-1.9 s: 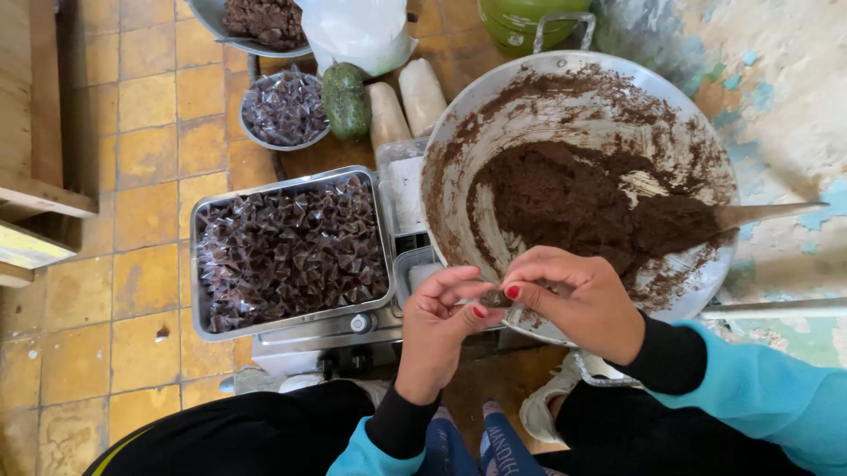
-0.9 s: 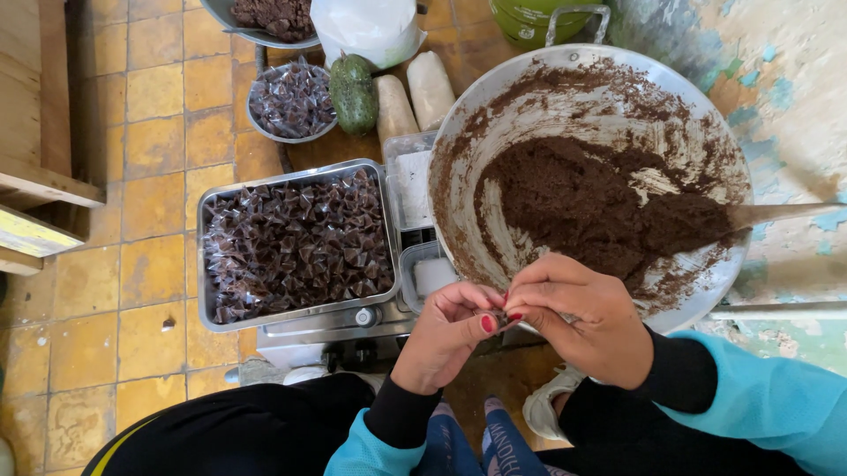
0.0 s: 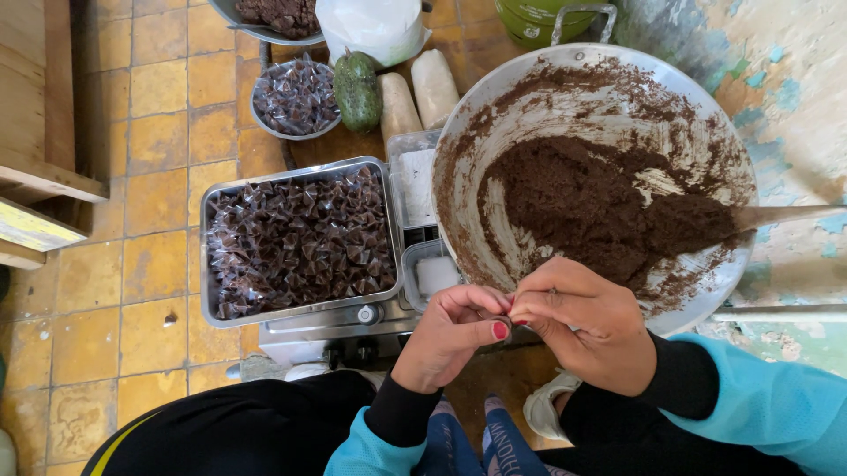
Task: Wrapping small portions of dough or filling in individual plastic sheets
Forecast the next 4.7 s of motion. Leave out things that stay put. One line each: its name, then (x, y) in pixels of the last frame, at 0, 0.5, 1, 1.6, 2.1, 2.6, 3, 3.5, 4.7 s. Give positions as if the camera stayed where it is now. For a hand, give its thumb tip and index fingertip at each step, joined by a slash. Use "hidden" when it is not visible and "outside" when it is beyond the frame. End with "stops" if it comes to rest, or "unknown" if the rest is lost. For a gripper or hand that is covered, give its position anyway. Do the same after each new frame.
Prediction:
brown dough portion in clear plastic wrapper: (511, 321) (513, 317) (513, 317) (508, 314) (510, 314) (512, 311) (512, 314) (515, 310) (541, 313)
left hand: (505, 331)/(498, 313) (508, 325)/(506, 308) (508, 323)/(505, 305) (501, 309)/(504, 302) (506, 312)/(501, 306) (507, 316)/(501, 287) (510, 323)/(507, 280) (510, 315)/(506, 273) (532, 316)/(513, 260)
right hand: (521, 313)/(511, 310) (520, 309)/(512, 304) (519, 306)/(511, 301) (518, 305)/(511, 295) (519, 306)/(508, 303) (520, 303)/(509, 301) (517, 305)/(508, 303) (523, 307)/(513, 300) (550, 304)/(545, 305)

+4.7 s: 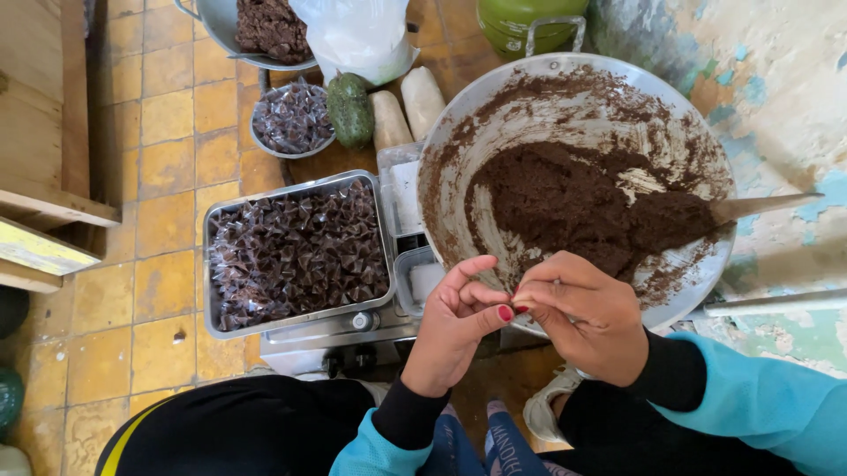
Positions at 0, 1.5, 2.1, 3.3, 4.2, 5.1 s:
brown dough portion in clear plastic wrapper: (515, 308) (466, 279) (447, 290) (439, 293) (442, 292) (447, 293)
left hand: (510, 314)/(492, 261) (454, 277)/(458, 270) (442, 277)/(454, 269) (435, 292)/(445, 281) (426, 300)/(433, 294) (434, 293)/(438, 294)
right hand: (516, 297)/(512, 299) (493, 300)/(473, 266) (451, 325)/(446, 324) (461, 333)/(448, 321) (468, 304)/(470, 268) (458, 308)/(449, 288)

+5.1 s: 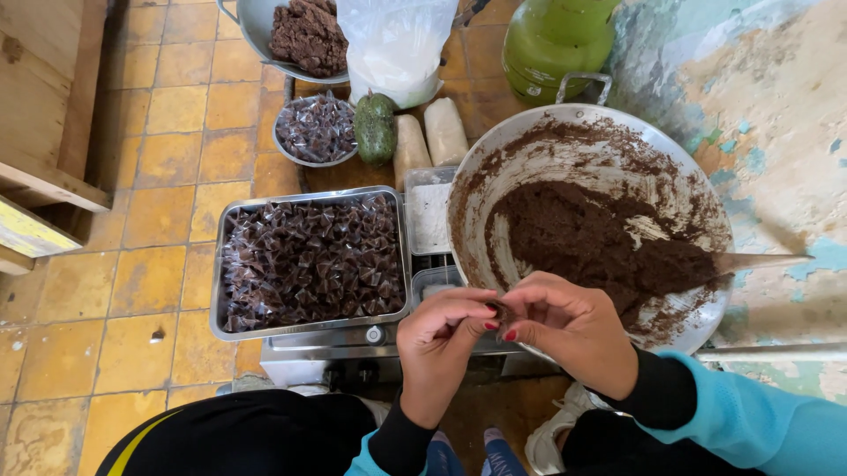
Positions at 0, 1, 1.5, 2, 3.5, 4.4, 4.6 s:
brown dough portion in clear plastic wrapper: (499, 315) (511, 310) (508, 303) (511, 302) (509, 317) (511, 315) (515, 311)
left hand: (488, 313)/(492, 315) (497, 311)/(502, 305) (490, 306)/(499, 299) (495, 307)/(502, 302) (495, 302)/(505, 308) (500, 302)/(508, 300) (504, 305)/(509, 298)
right hand: (508, 330)/(498, 310) (511, 331)/(516, 302) (519, 327)/(525, 299) (520, 327)/(526, 291) (521, 334)/(518, 308) (520, 329)/(525, 307) (525, 323)/(527, 305)

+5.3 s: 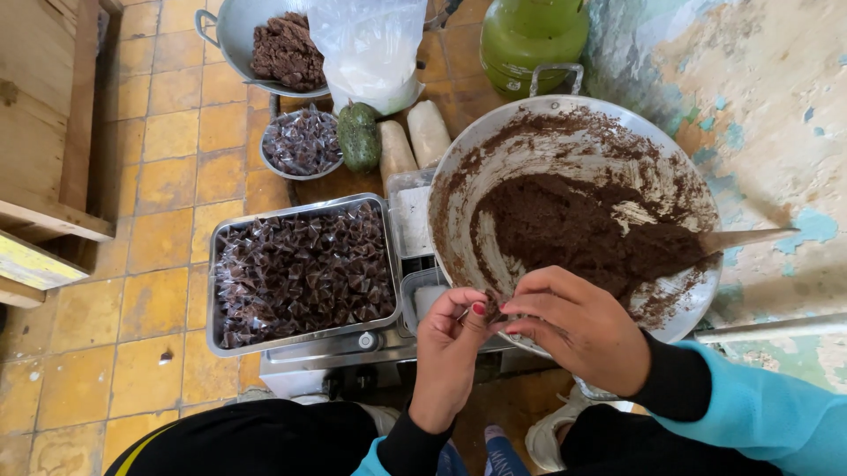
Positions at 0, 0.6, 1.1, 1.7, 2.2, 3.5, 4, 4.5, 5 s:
brown dough portion in clear plastic wrapper: (491, 309) (497, 307) (503, 314) (500, 319) (490, 304) (473, 288) (483, 281) (504, 276) (506, 273)
metal spoon: hidden hidden hidden hidden hidden (524, 323) (524, 323) (609, 259) (609, 269)
left hand: (482, 304)/(487, 303) (483, 308)/(492, 310) (493, 316)/(497, 312) (489, 320)/(487, 319) (479, 307)/(487, 297) (467, 298)/(473, 286) (478, 293)/(485, 284) (500, 284)/(505, 282) (503, 278)/(507, 280)
right hand: (514, 327)/(502, 307) (514, 321)/(508, 317) (518, 322)/(520, 287) (517, 338)/(522, 289) (519, 317)/(516, 277) (517, 310)/(504, 301) (533, 320)/(529, 321) (657, 261)/(636, 280) (677, 264)/(651, 281)

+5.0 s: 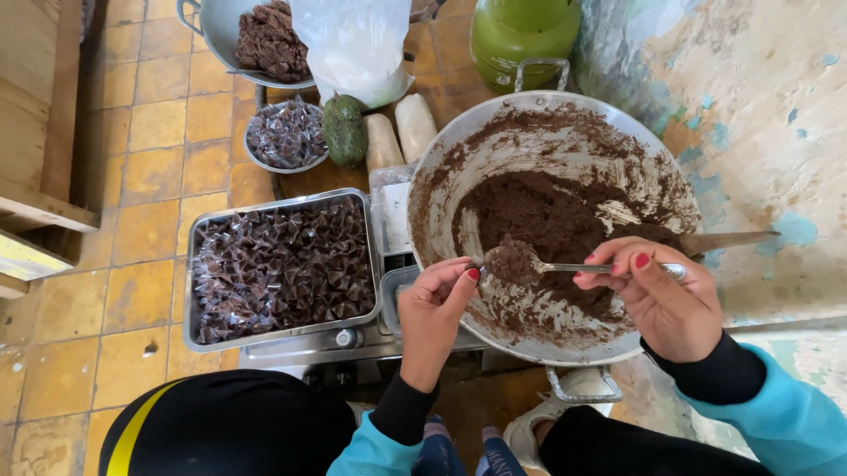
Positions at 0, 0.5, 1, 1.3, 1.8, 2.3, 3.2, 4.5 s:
brown dough portion in clear plastic wrapper: (476, 270) (475, 268) (469, 271) (473, 273) (476, 272) (465, 271) (462, 276) (480, 300)
metal spoon: (576, 267) (580, 270) (590, 259) (570, 278) (565, 279) (583, 267) (580, 266) (508, 330)
left hand: (472, 275)/(477, 276) (469, 277)/(474, 271) (462, 277)/(469, 278) (468, 280)/(475, 276) (473, 279)/(475, 269) (458, 274)/(465, 274) (453, 275)/(457, 274) (471, 291)/(477, 313)
right hand: (641, 263)/(616, 280) (645, 266)/(618, 283) (654, 260)/(627, 272) (635, 274)/(608, 288) (622, 274)/(598, 294) (637, 258)/(611, 278) (631, 253)/(611, 275) (483, 321)/(483, 256)

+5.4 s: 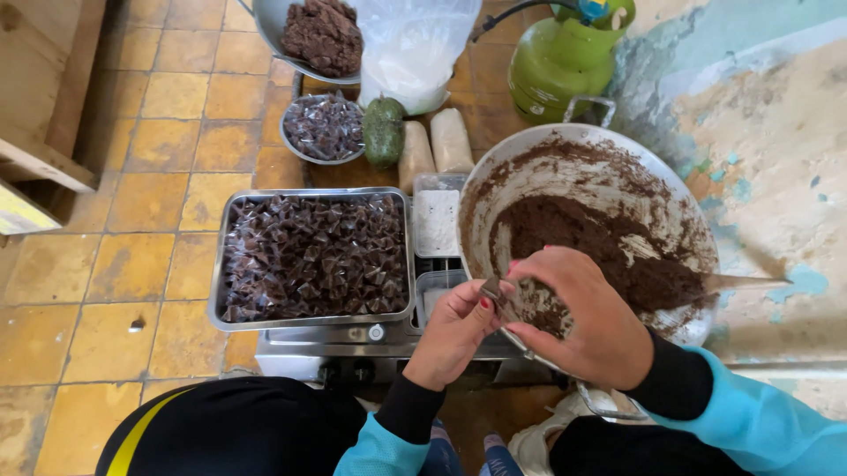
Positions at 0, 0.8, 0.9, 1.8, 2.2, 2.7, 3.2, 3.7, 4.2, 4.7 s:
brown dough portion in clear plastic wrapper: (492, 290) (376, 253) (353, 265) hidden hidden hidden hidden hidden hidden hidden
metal spoon: (532, 350) (532, 350) (532, 350) (532, 350) (532, 350) (532, 350) (532, 350) (532, 350) (532, 350) (548, 324)
small clear plastic sheet: hidden hidden hidden hidden hidden (434, 327) (423, 315) (521, 312) stops
left hand: (491, 293)/(504, 291) (373, 260)/(378, 251) (354, 266)/(358, 260) (423, 354)/(431, 335) (431, 347)/(438, 323) (427, 344)/(426, 326) (432, 348)/(407, 336) (506, 297)/(499, 312) (513, 290)/(513, 295) (511, 297)/(508, 293)
right hand: (509, 324)/(507, 268) (415, 267)/(424, 226) (414, 276)/(419, 245) (434, 337)/(448, 317) (442, 324)/(449, 296) (427, 325)/(433, 296) (422, 303)/(428, 287) (606, 302)/(611, 309) (560, 351)/(572, 357) (537, 346)/(530, 339)

